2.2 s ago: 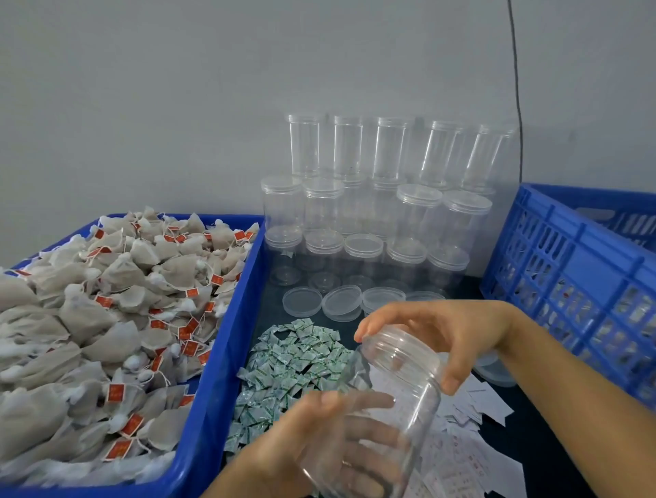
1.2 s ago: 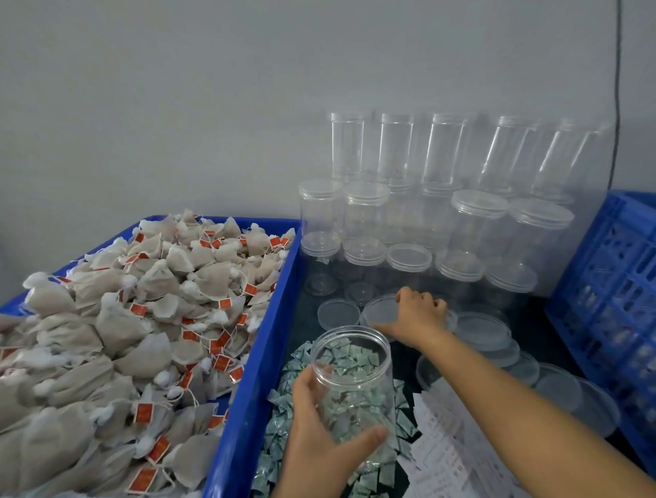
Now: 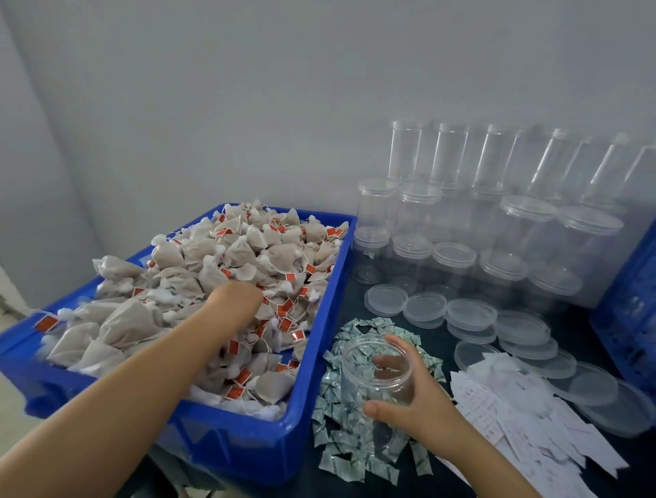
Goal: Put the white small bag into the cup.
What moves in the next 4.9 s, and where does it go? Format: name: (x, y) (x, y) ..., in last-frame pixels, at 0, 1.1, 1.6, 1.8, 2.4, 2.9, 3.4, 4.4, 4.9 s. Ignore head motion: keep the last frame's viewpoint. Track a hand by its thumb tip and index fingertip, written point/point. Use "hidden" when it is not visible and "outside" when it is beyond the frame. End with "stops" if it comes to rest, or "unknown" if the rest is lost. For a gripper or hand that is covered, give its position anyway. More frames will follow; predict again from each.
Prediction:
clear plastic jar: (376, 390) (364, 396) (363, 391) (363, 390) (365, 395) stops
white tea bag with red tag: hidden (365, 349) (362, 420) (363, 420) (365, 420) (365, 425) hidden hidden hidden
white tea bag with red tag: hidden hidden hidden hidden (277, 361) (359, 329) (363, 413) hidden hidden
white tea bag with red tag: hidden hidden hidden hidden hidden hidden hidden (278, 389) (301, 299)
left hand: (240, 308)/(247, 304) (374, 333)/(382, 317) (291, 348)/(295, 321) (295, 371)/(295, 356) (278, 353)/(287, 356) (360, 311)/(371, 307) (319, 313)/(319, 313) (276, 406)/(277, 404) (302, 299)/(315, 283)
right hand: (361, 416)/(382, 331) (341, 418)/(365, 337) (346, 418)/(370, 336) (347, 418)/(371, 337) (347, 421)/(370, 340) (344, 421)/(371, 335) (347, 424)/(373, 342) stops

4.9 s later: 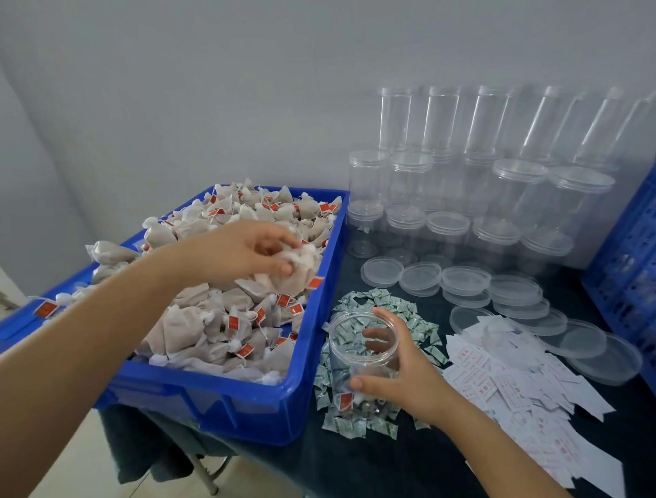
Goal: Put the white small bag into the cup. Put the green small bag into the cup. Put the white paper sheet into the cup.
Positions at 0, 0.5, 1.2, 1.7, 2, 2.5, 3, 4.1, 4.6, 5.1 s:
clear plastic jar: (364, 361) (368, 364) (363, 362) (364, 362) (364, 363) (365, 366) (479, 381) (495, 419) (607, 432) (646, 463)
white tea bag with red tag: (295, 269) (365, 324) (362, 357) (363, 357) (362, 357) hidden hidden hidden hidden hidden
white tea bag with red tag: hidden hidden (270, 365) (250, 341) (325, 301) (365, 348) (475, 363) (492, 399) (601, 413) (640, 438)
small green sachet: hidden hidden hidden hidden hidden hidden hidden (504, 377) (566, 462) (599, 484)
left hand: (296, 269)/(308, 253) (369, 317)/(377, 310) (264, 380)/(273, 375) (271, 337)/(262, 326) (338, 288)/(353, 265) (384, 321)/(381, 273) (405, 379)/(400, 351) (504, 382)/(499, 374) (503, 422)/(483, 397) (499, 459)/(486, 431)
right hand: (347, 385)/(368, 310) (346, 389)/(362, 315) (346, 387)/(368, 308) (347, 387)/(367, 310) (345, 387)/(368, 308) (347, 389)/(368, 315) (457, 412)/(487, 314) (475, 448)/(500, 354) (589, 468)/(621, 367) (628, 495)/outside

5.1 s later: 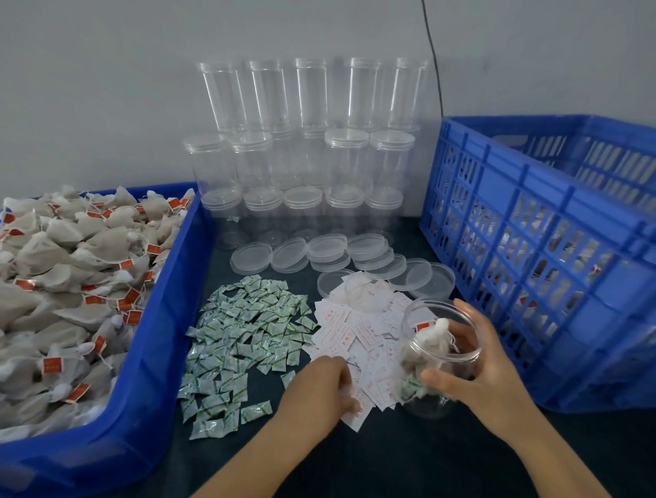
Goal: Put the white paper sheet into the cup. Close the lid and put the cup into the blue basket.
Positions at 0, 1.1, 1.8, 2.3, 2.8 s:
clear plastic jar: (438, 357) (404, 360) (405, 352) (555, 104) (648, 194)
white tea bag with red tag: (433, 340) hidden (406, 336) (555, 85) (655, 183)
small green sachet: (412, 387) (381, 390) hidden hidden hidden
white paper slip: (356, 411) (404, 334) (402, 382) (512, 127) (614, 205)
left hand: (361, 396)/(349, 377) (416, 336)/(405, 314) (362, 322)/(367, 329) (394, 299)/(397, 309) (403, 298)/(407, 306)
right hand: (425, 388)/(448, 301) (381, 388)/(405, 298) (408, 367)/(390, 268) (584, 47)/(556, 58) (630, 169)/outside

